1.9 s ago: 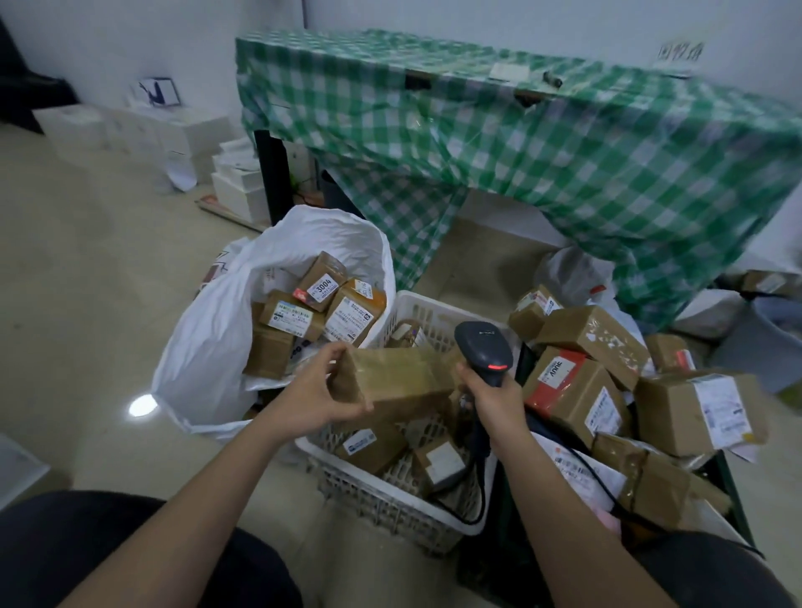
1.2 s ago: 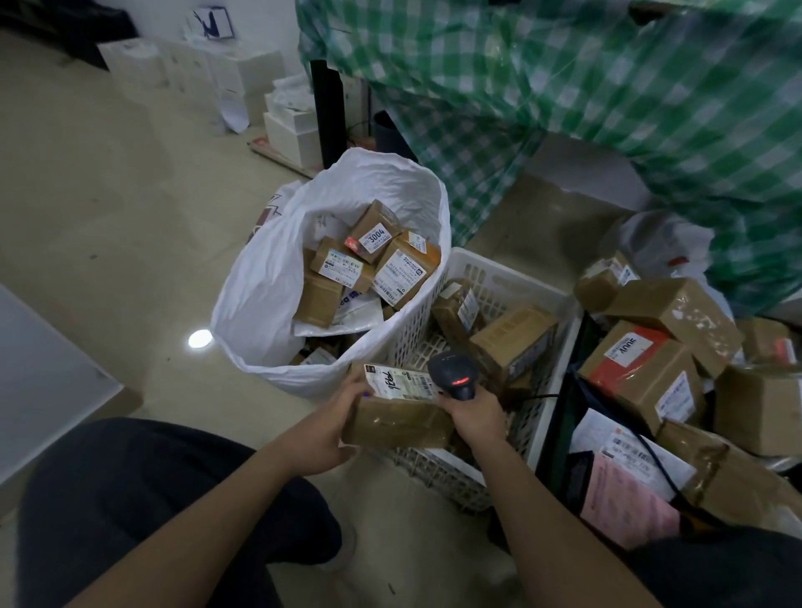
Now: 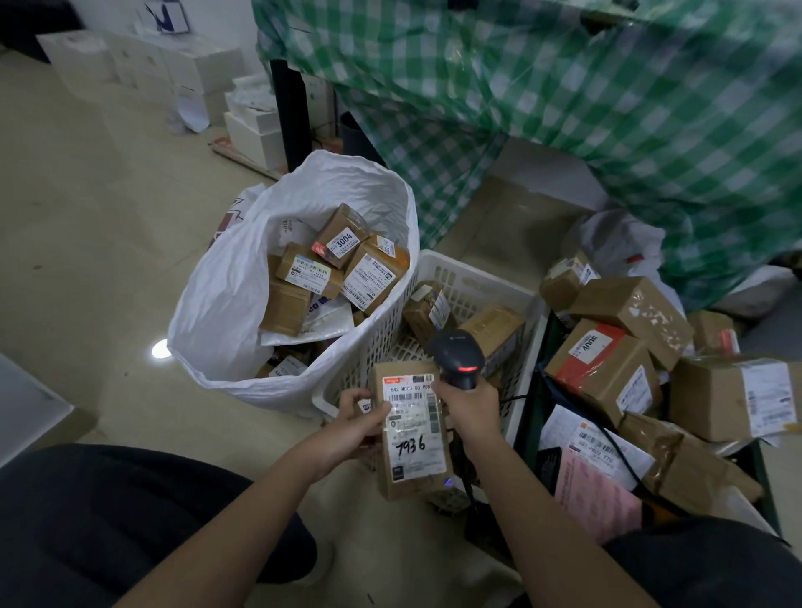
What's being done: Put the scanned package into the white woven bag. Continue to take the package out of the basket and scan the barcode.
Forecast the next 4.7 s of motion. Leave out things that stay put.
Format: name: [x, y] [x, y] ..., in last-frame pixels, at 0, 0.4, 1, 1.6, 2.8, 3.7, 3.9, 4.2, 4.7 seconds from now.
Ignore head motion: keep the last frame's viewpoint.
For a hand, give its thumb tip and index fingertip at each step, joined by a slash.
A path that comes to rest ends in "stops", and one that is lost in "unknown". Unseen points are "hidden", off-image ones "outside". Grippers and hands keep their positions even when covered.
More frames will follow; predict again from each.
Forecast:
black barcode scanner: [459, 361] [470, 325] [441, 338] [434, 287] [513, 339] [513, 345] [510, 345] [506, 323] [493, 328]
cardboard box marked 7936: [411, 429] [394, 356] [368, 315] [309, 250] [281, 359] stops
cardboard box marked 4-2: [455, 432] [455, 432] [455, 432] [455, 432] [455, 423] [445, 407] [431, 385] [411, 350] [402, 340]
left hand: [391, 405]/[375, 397] [386, 351]/[358, 322] [362, 318]/[340, 293] [312, 269]/[265, 224] [469, 428]/[465, 397] [450, 417]/[444, 377] [437, 397]/[428, 355] [399, 354]/[378, 313] [388, 369]/[359, 345]
right hand: [429, 387]/[439, 385] [451, 345]/[460, 365] [433, 370]/[443, 384] [415, 309]/[419, 309] [496, 349]/[495, 353] [498, 355]/[495, 365] [496, 354]/[495, 363] [494, 332]/[495, 333] [456, 341]/[481, 332]

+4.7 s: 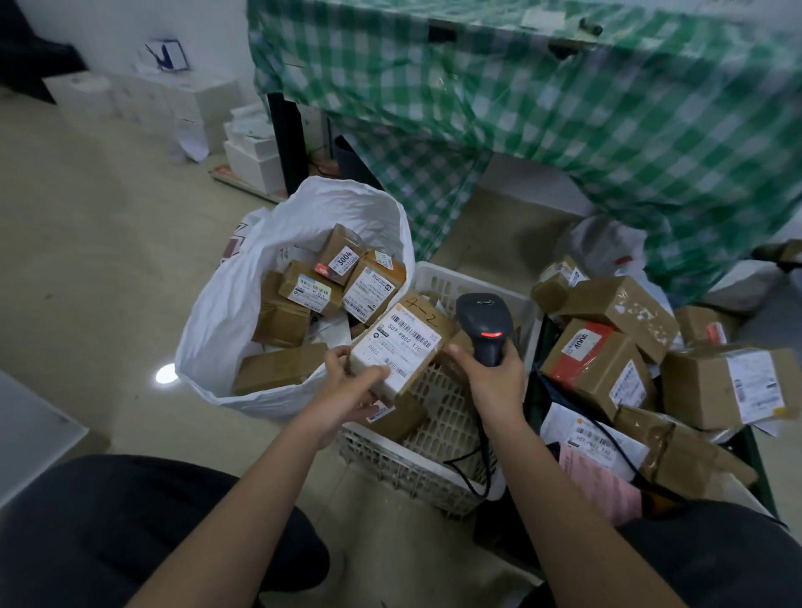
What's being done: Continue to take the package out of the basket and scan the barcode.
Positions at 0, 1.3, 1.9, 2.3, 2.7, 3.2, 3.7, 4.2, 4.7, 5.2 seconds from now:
black barcode scanner: [485, 330] [446, 339] [438, 309] [397, 303] [447, 325] [526, 322] [537, 318] [508, 305] [437, 376] [432, 392]
cardboard box marked 4-2: [401, 346] [375, 312] [319, 295] [312, 333] [300, 347] stops
cardboard box marked 5-3: [459, 351] [459, 351] [459, 351] [459, 351] [459, 351] [485, 332] [479, 311] [434, 307] [391, 448] [384, 433]
left hand: [389, 373]/[361, 352] [378, 333]/[358, 317] [322, 309]/[304, 297] [311, 328]/[302, 289] [383, 337]/[386, 326] [495, 353]/[459, 330] [473, 323]/[437, 309] [409, 321]/[392, 304] [392, 408]/[390, 390] [356, 417]/[340, 396]
right hand: [451, 343]/[474, 334] [435, 360]/[448, 376] [422, 328]/[429, 337] [384, 321]/[394, 335] [436, 341]/[446, 352] [511, 334]/[516, 344] [516, 325]/[521, 329] [480, 318]/[491, 314] [419, 415]/[436, 394] [407, 412]/[434, 409]

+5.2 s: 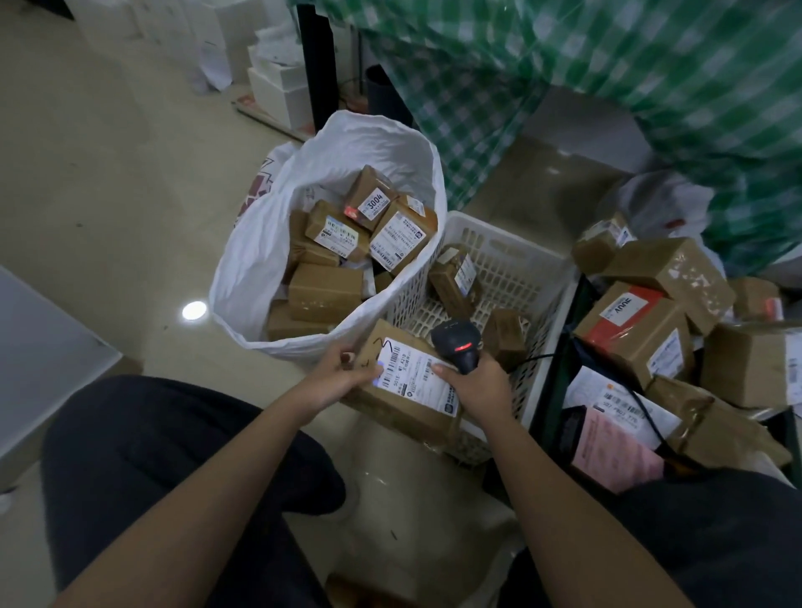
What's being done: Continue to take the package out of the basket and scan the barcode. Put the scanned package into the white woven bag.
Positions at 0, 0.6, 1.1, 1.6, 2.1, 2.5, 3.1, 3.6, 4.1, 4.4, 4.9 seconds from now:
black barcode scanner: [459, 346] [490, 359] [516, 340] [494, 305] [490, 306] [480, 280] [432, 220] [433, 229] [445, 229] [436, 223] [404, 118]
white woven bag: [332, 238] [332, 238] [332, 238] [332, 238] [332, 238] [332, 238] [332, 238] [332, 238] [332, 238] [326, 258] [291, 198]
cardboard box marked 5-3: [409, 382] [425, 379] [449, 361] [435, 292] [436, 289] [408, 268] [331, 182] [354, 204] [357, 210] [208, 229] [208, 229]
left hand: [381, 364]/[364, 343] [395, 356]/[383, 337] [403, 333]/[388, 328] [396, 254]/[387, 242] [398, 251]/[388, 240] [368, 236]/[357, 224] [356, 226]/[330, 162] [367, 253]/[347, 195] [357, 236]/[354, 197] [302, 221]/[286, 219] [162, 65]/[170, 76]
right hand: [432, 364]/[459, 363] [460, 379]/[484, 376] [482, 357]/[502, 357] [476, 327]/[498, 344] [469, 330]/[488, 346] [456, 301]/[470, 316] [413, 235]/[421, 242] [415, 251]/[429, 245] [428, 255]/[433, 253] [417, 245]/[426, 242] [386, 145]/[392, 145]

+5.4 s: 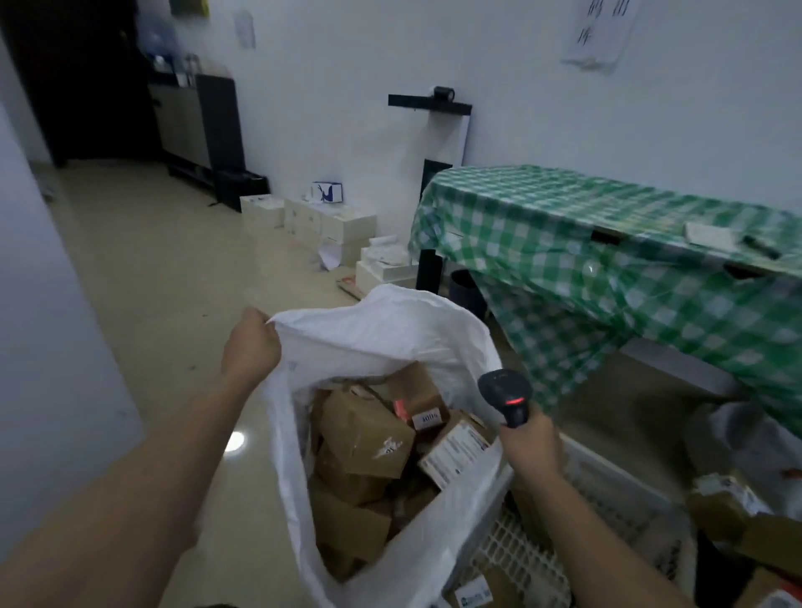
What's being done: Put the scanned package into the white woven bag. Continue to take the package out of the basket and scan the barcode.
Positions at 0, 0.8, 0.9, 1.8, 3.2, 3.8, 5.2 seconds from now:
black barcode scanner: [508, 396] [541, 414] [545, 396] [708, 558] [691, 548] [734, 569] [760, 551]
white woven bag: [382, 439] [406, 478] [401, 479] [290, 440] stops
small cardboard box marked 2490: [608, 582] [608, 582] [608, 582] [608, 582] [586, 594] [594, 551] [560, 465]
left hand: [268, 321]/[263, 324] [283, 313]/[278, 316] [283, 305]/[279, 307] [634, 523]/[637, 505] [621, 599]/[582, 561] [613, 559]/[571, 518] [582, 485]/[543, 437]
right hand: [502, 424]/[508, 420] [531, 449]/[537, 453] [535, 433]/[540, 434] [685, 588]/[692, 593] [679, 566]/[703, 587] [711, 575]/[707, 580] [729, 558]/[737, 579]

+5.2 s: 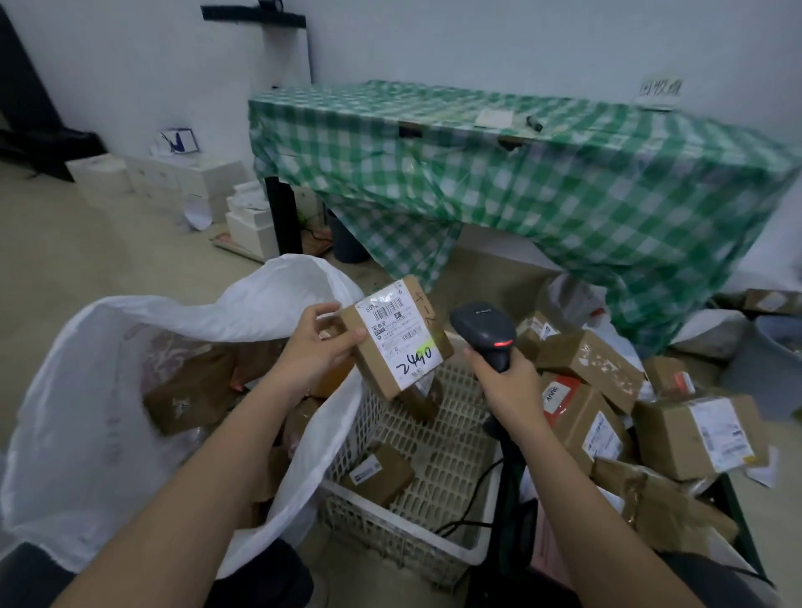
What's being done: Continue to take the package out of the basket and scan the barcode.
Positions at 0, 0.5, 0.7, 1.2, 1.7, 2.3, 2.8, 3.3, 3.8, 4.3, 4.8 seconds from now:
black barcode scanner: [486, 336] [427, 334] [427, 332] [409, 328] [473, 375] [463, 359] [464, 370] [501, 341] [530, 323] [486, 320] [433, 334]
small cardboard box marked 2490: [396, 336] [377, 323] [377, 320] [268, 337] [254, 448] stops
flat John Jeff cardboard box: [421, 395] [421, 395] [421, 395] [421, 395] [421, 395] [418, 376] [428, 388] [446, 369] [436, 376] [397, 357] [351, 328]
left hand: [363, 327]/[340, 303] [353, 312]/[329, 294] [350, 310]/[327, 292] [231, 325]/[212, 284] [408, 361]/[404, 339] [415, 372]/[412, 369] [429, 382]/[421, 370] [453, 345]/[441, 327] [425, 316]/[414, 300] [377, 354]/[375, 331] [321, 345]/[313, 301]
right hand: [468, 348]/[474, 360] [414, 354]/[432, 374] [414, 353]/[433, 374] [389, 345]/[395, 358] [456, 388]/[461, 403] [451, 367]/[455, 376] [452, 375]/[451, 385] [483, 345]/[482, 351] [486, 346]/[496, 340] [438, 331]/[444, 331] [420, 355]/[432, 357]

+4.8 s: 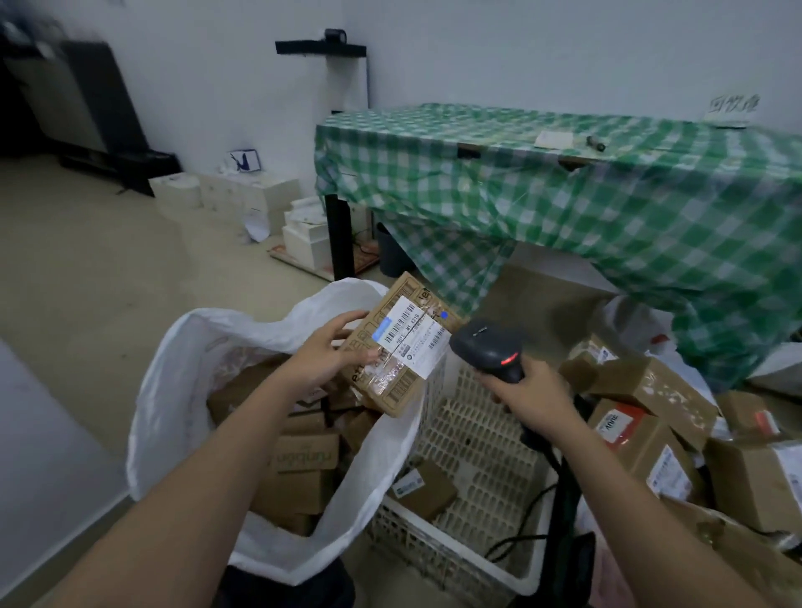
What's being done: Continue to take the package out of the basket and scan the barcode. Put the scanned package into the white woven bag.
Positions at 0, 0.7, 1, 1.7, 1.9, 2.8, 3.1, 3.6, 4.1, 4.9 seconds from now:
black barcode scanner: [490, 352] [441, 362] [440, 355] [511, 409] [528, 421] [485, 422] [496, 424] [578, 394] [568, 372] [519, 331]
flat John Jeff cardboard box: [400, 342] [370, 340] [342, 363] [259, 431] [259, 431] [259, 431] [259, 431] [259, 431] [259, 431] hidden
cardboard box with small blue-white label: [422, 489] [422, 489] [422, 489] [422, 489] [422, 489] [433, 482] [444, 469] [510, 401] [489, 348] [433, 398]
left hand: [381, 357]/[373, 315] [343, 352]/[335, 308] [312, 372]/[312, 327] [460, 403]/[463, 380] [482, 418]/[484, 404] [451, 501]/[423, 452] [463, 474]/[424, 437] [523, 404]/[486, 362] [499, 366]/[462, 296] [430, 337]/[443, 321]
right hand: [476, 373]/[488, 376] [442, 389]/[456, 390] [431, 379]/[449, 389] [496, 428]/[511, 445] [515, 440]/[530, 455] [477, 434]/[482, 443] [485, 432]/[489, 444] [548, 401]/[556, 400] [532, 378]/[536, 379] [486, 357]/[493, 346]

